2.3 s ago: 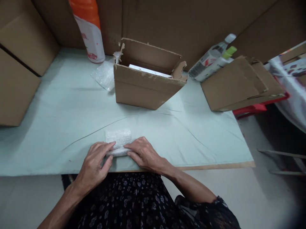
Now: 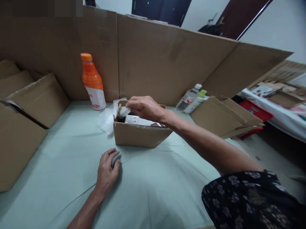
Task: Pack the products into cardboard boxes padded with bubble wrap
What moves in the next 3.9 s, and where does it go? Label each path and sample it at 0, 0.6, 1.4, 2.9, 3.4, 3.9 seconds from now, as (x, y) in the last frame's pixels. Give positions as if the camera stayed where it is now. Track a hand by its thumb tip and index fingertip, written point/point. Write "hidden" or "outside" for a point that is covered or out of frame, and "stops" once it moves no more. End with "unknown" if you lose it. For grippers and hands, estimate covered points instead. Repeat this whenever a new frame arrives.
bubble wrap sheet: (124, 113) (123, 120) (135, 136) (30, 189) hidden hidden
open cardboard box with white product: (141, 128) (141, 128) (160, 136) (55, 161) (55, 113) (57, 103)
left hand: (117, 159)/(119, 153) (115, 156)/(115, 148) (142, 156)/(134, 141) (70, 204)/(40, 193) (81, 140)/(58, 132) (75, 131)/(67, 127)
right hand: (130, 108)/(128, 111) (146, 110)/(138, 110) (178, 146)/(178, 134) (96, 143)/(95, 125) (84, 142)/(79, 129) (75, 124)/(77, 115)

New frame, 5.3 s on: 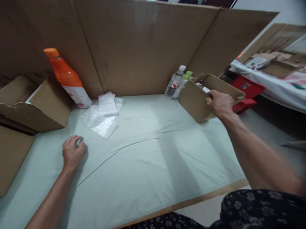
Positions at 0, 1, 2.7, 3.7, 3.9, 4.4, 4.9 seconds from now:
open cardboard box with white product: (207, 97) (121, 141) (120, 139) (108, 140) (109, 132) (106, 130) (106, 130)
bubble wrap sheet: (107, 104) (107, 104) (103, 102) (154, 120) (154, 120) (149, 119) (149, 147)
left hand: (82, 141)/(82, 139) (98, 164)/(97, 162) (99, 158)/(97, 157) (98, 163)/(94, 158) (97, 155)/(93, 153) (100, 163)/(91, 154) (124, 177)/(123, 162)
right hand: (199, 97)/(196, 98) (153, 145)/(146, 147) (106, 109)/(107, 110) (150, 158)/(142, 143) (140, 148)/(134, 134) (154, 123)/(152, 121) (155, 166)/(157, 164)

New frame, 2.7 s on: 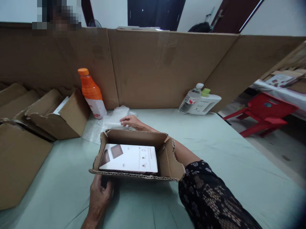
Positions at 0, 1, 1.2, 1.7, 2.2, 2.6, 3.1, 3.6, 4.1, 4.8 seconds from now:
open cardboard box with white product: (135, 157) (131, 163) (130, 153) (127, 150) stops
bubble wrap sheet: (120, 116) (172, 140) (172, 140) (164, 136) (170, 172) (174, 182) (173, 187) (173, 196) (172, 215) (175, 201)
left hand: (111, 177)/(109, 175) (110, 183)/(106, 176) (110, 173)/(105, 170) (112, 184)/(102, 170) (139, 205)/(138, 185) (155, 206)/(154, 181) (158, 211)/(150, 188) (153, 226)/(153, 203) outside outside
right hand: (121, 123)/(122, 124) (168, 184)/(157, 163) (156, 170)/(149, 153) (168, 140)/(165, 137) (176, 195)/(178, 194) (182, 196)/(179, 176) (174, 206)/(167, 188) outside/(170, 215) (159, 152)/(157, 149) (174, 154)/(170, 149)

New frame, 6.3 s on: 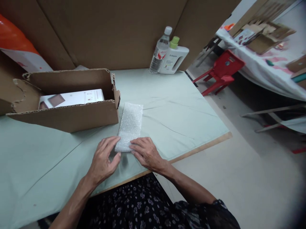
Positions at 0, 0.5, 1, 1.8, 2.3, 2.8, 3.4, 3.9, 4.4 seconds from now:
bubble wrap sheet: (130, 128) (129, 129) (130, 134) (130, 139) (130, 137) (131, 136) (121, 144) (125, 150) (123, 71)
left hand: (119, 149)/(122, 138) (121, 142)/(122, 134) (120, 150)/(124, 143) (123, 144)/(125, 136) (122, 139)/(123, 131) (120, 144)/(118, 133) (121, 146)/(123, 138) (124, 156)/(128, 150) (64, 122)/(40, 97)
right hand: (131, 151)/(129, 149) (135, 151)/(132, 146) (136, 150)/(132, 144) (134, 152)/(132, 143) (136, 142)/(132, 135) (135, 137)/(133, 129) (132, 147)/(130, 136) (124, 151)/(120, 138) (132, 67)/(137, 55)

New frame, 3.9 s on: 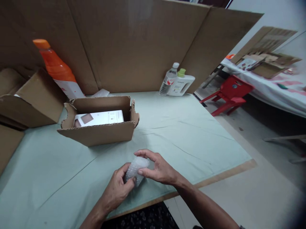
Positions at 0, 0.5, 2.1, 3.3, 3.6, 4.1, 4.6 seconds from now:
open cardboard box with white product: (99, 122) (99, 122) hidden (114, 133) (102, 134) (101, 133) (104, 132)
bubble wrap sheet: (137, 170) (146, 104) (128, 118) (140, 132) (131, 134) (130, 133) (130, 130)
left hand: (135, 177)/(139, 170) (91, 139)/(83, 120) unknown
right hand: (138, 171)/(134, 157) (155, 103)/(157, 93) (139, 126)/(138, 116) (142, 150)/(142, 141) (135, 156)/(134, 138) (139, 126)/(134, 121) (132, 132)/(127, 124)

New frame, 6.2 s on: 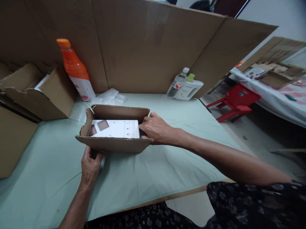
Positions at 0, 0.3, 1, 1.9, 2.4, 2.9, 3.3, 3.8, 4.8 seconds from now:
bubble wrap sheet: (142, 132) (141, 132) (119, 171) (79, 177) (72, 166) (48, 152) (42, 135) (56, 138) (83, 143)
left hand: (103, 150)/(98, 146) (103, 150)/(98, 147) (92, 153)/(85, 142) (78, 182)/(77, 168) (70, 167)/(73, 159) (48, 154)/(46, 150) (43, 137)/(41, 134) unknown
right hand: (142, 136)/(145, 135) (143, 131)/(143, 135) (137, 143)/(135, 146) (92, 175)/(79, 179) (85, 174)/(74, 176) (87, 166)/(77, 164) (88, 167)/(80, 167) (90, 164)/(80, 156) (87, 167)/(83, 169)

